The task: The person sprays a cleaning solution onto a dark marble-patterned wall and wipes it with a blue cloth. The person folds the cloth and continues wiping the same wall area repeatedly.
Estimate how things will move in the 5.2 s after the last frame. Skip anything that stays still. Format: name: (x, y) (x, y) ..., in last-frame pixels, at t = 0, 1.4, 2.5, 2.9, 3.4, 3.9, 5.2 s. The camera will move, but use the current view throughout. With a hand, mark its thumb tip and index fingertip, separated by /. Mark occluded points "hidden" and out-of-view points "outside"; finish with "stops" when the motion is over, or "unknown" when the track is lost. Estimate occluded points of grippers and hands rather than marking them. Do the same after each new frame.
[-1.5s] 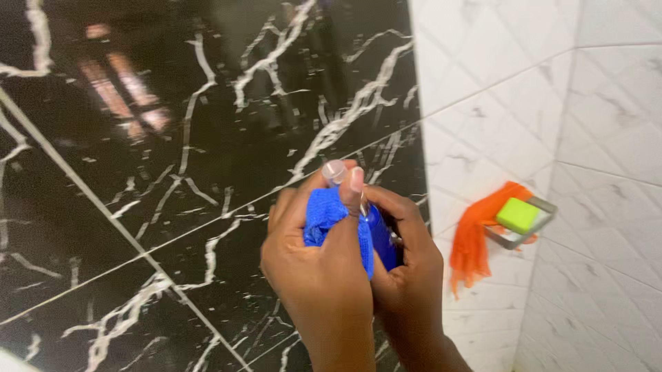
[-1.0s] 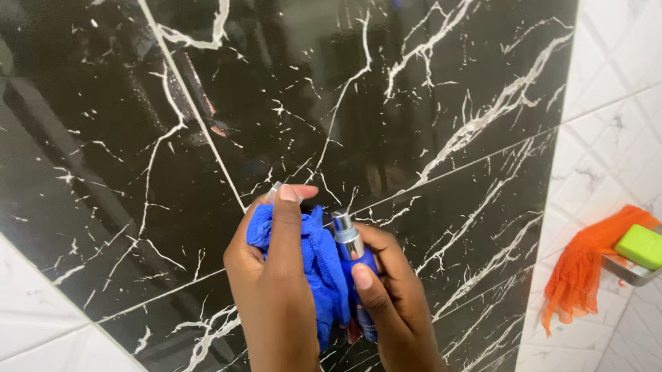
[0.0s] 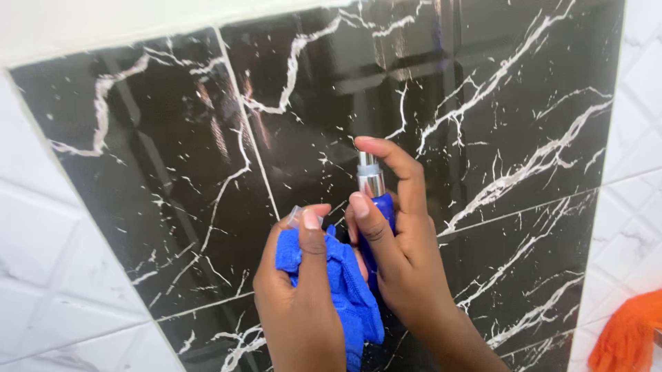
blue cloth: (343, 289) (330, 314) (476, 320) outside outside outside outside
small blue spray bottle: (379, 212) (384, 277) (531, 330) outside outside (410, 361) (546, 362)
clear plastic bottle cap: (298, 216) (287, 253) (467, 293) (409, 359) outside outside (506, 371)
left hand: (307, 219)/(331, 213) (298, 252)/(307, 249) (485, 299)/(480, 292) (419, 356)/(420, 344) outside outside/(381, 359) (514, 367)/(512, 357)
right hand: (361, 206)/(372, 151) (359, 270)/(364, 219) (508, 318)/(531, 282) (447, 368)/(463, 322) outside/(383, 342) outside/(375, 330) (527, 357)/(522, 328)

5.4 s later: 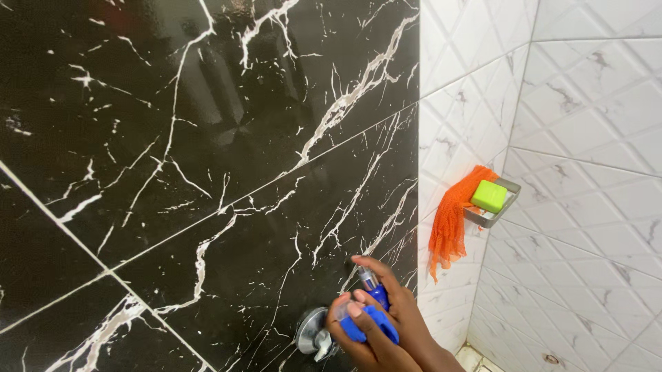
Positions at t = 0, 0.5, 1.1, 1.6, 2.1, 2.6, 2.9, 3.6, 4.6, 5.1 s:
blue cloth: (372, 325) (399, 292) (392, 281) (358, 283) (310, 298) (257, 323) (328, 306) outside outside outside
small blue spray bottle: (378, 295) (427, 279) (418, 265) (377, 274) (322, 287) (259, 294) (325, 273) outside outside outside
clear plastic bottle cap: (342, 311) (391, 267) (382, 248) (356, 244) (306, 253) (250, 254) (320, 244) outside outside outside
left hand: (348, 309)/(348, 297) (400, 271)/(396, 264) (388, 255)/(382, 250) (359, 249)/(357, 243) (316, 264)/(320, 251) (229, 280)/(254, 273) (306, 261)/(305, 246) outside outside outside
right hand: (357, 295)/(356, 260) (410, 267)/(426, 247) (405, 258)/(405, 231) (371, 267)/(372, 224) (332, 265)/(326, 230) (277, 269)/(259, 265) (340, 260)/(313, 257) outside outside outside

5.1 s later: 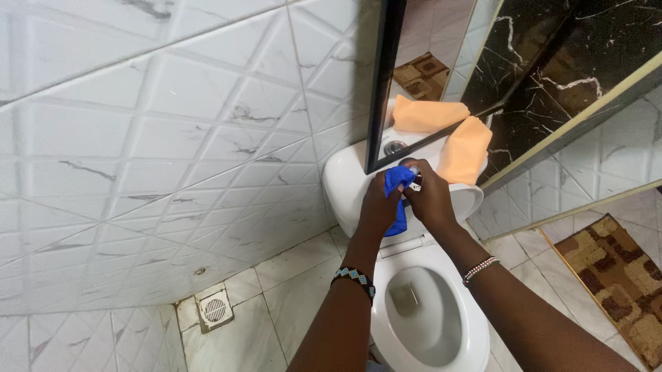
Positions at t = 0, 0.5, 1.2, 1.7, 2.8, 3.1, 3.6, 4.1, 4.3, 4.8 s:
blue cloth: (397, 194) (397, 199) (339, 237) outside hidden hidden hidden hidden hidden hidden
small blue spray bottle: (415, 184) (414, 184) (451, 226) hidden hidden hidden hidden hidden hidden hidden
clear plastic bottle cap: (415, 173) (416, 177) (462, 224) hidden hidden hidden hidden hidden hidden hidden
left hand: (401, 186)/(393, 172) (395, 190)/(386, 174) (325, 184)/(338, 180) unknown
right hand: (401, 185)/(407, 167) (404, 195)/(411, 162) (367, 180)/(356, 173) outside unknown

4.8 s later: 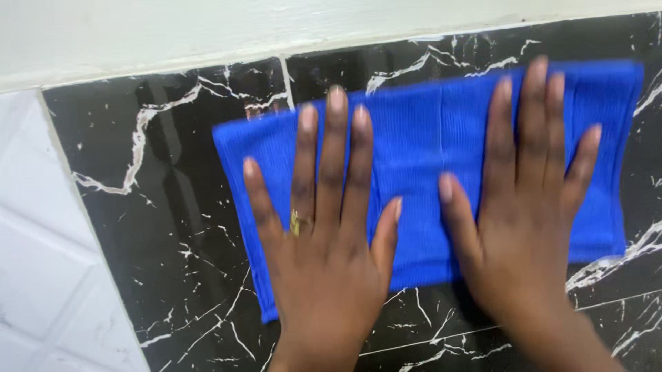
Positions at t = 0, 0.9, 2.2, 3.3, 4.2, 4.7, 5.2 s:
blue cloth: (419, 181) (366, 173) (373, 262) (418, 213) (450, 86) (503, 88) (534, 158)
left hand: (399, 199)/(356, 114) (319, 190)/(292, 113) (332, 297)/(292, 220) (391, 253)/(358, 177) (428, 113)/(397, 21) (475, 121)/(456, 27) (505, 185)/(494, 90)
right hand: (438, 174)/(507, 83) (379, 167)/(437, 98) (404, 250)/(463, 170) (454, 186)/(513, 111) (491, 61)/outside (551, 57)/outside (580, 132)/outside

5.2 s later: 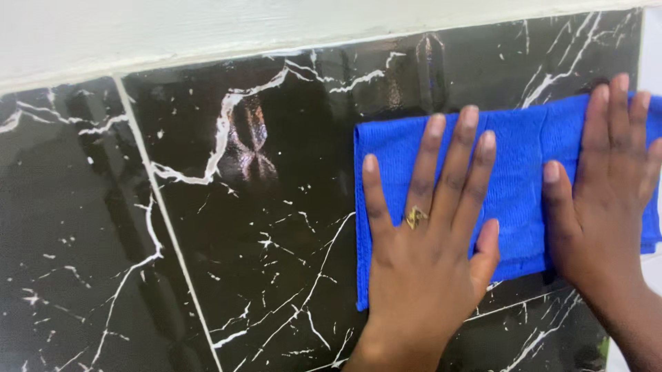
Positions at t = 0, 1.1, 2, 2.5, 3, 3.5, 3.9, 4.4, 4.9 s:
blue cloth: (515, 196) outside outside outside outside outside outside outside outside
left hand: (493, 226)/(485, 130) outside/(545, 346) outside outside outside outside outside outside outside
right hand: (548, 169)/(608, 99) outside/(648, 323) outside outside outside outside outside outside outside

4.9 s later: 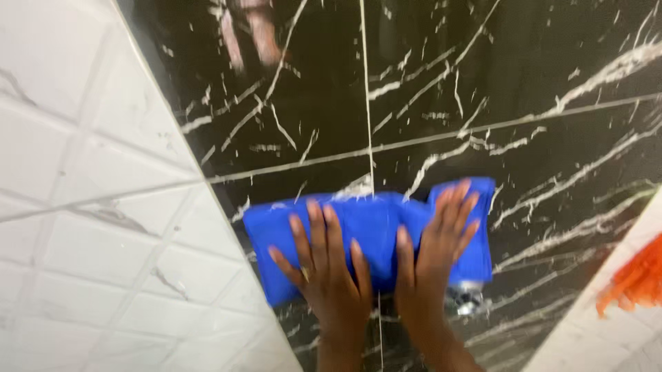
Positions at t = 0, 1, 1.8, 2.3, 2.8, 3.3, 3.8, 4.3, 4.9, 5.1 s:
blue cloth: (374, 240) (385, 247) (510, 216) (543, 160) (543, 121) (567, 105) (564, 104) (556, 104) (583, 58) (566, 76)
left hand: (353, 242)/(324, 209) (378, 251)/(345, 219) (495, 231)/(464, 193) (519, 155)/(476, 114) (517, 122)/(450, 88) (548, 80)/(503, 26) (544, 83)/(496, 29) (538, 87)/(491, 32) (580, 55)/outside (568, 57)/outside
right hand: (405, 226)/(448, 188) (400, 232)/(433, 180) (576, 187)/(638, 143) (615, 153)/outside (611, 93)/outside (631, 55)/outside (616, 76)/outside (593, 80)/outside (606, 90)/outside (584, 107)/(658, 30)

